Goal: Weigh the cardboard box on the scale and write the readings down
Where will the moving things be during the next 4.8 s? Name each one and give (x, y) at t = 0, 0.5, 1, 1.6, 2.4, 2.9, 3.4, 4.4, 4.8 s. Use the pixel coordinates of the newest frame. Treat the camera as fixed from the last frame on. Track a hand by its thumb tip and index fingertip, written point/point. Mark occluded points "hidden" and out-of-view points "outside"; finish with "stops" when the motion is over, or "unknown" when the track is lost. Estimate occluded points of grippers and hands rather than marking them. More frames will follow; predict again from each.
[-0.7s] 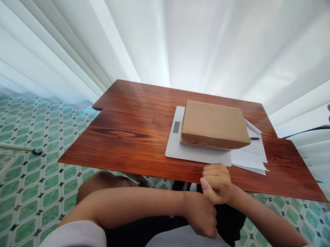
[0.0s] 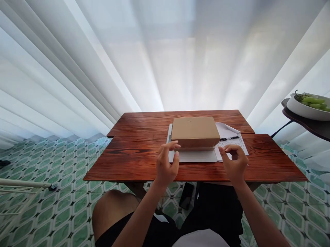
brown cardboard box: (195, 132) (195, 132) (195, 133) (192, 131) (138, 135) (135, 140) (137, 141) stops
left hand: (176, 153)/(178, 144) (174, 134)/(167, 129) (175, 133)/(171, 127) (169, 132)/(166, 125) (111, 142)/(110, 135) (107, 147)/(107, 139) (111, 149)/(110, 141) (111, 150)/(111, 143) (109, 150)/(102, 139)
right hand: (220, 148)/(226, 152) (224, 137)/(227, 129) (216, 134)/(215, 129) (209, 133)/(213, 127) (155, 134)/(162, 126) (149, 140)/(157, 132) (150, 141)/(158, 133) (150, 144)/(157, 134) (159, 142)/(157, 136)

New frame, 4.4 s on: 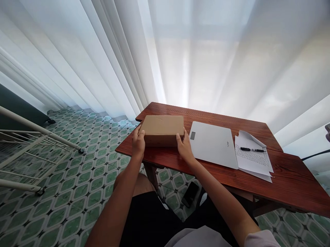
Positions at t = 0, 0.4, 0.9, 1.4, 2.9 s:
black pen: (252, 150) (252, 150) (252, 150) (250, 149) (299, 171)
left hand: (143, 131)/(142, 125) (144, 129)/(140, 119) (204, 160)/(213, 157) (251, 184)/(260, 182) (263, 185)/(267, 181)
right hand: (178, 133)/(182, 127) (187, 134)/(185, 129) (223, 146)/(217, 146) (264, 152)/(258, 147) (269, 158)/(276, 167)

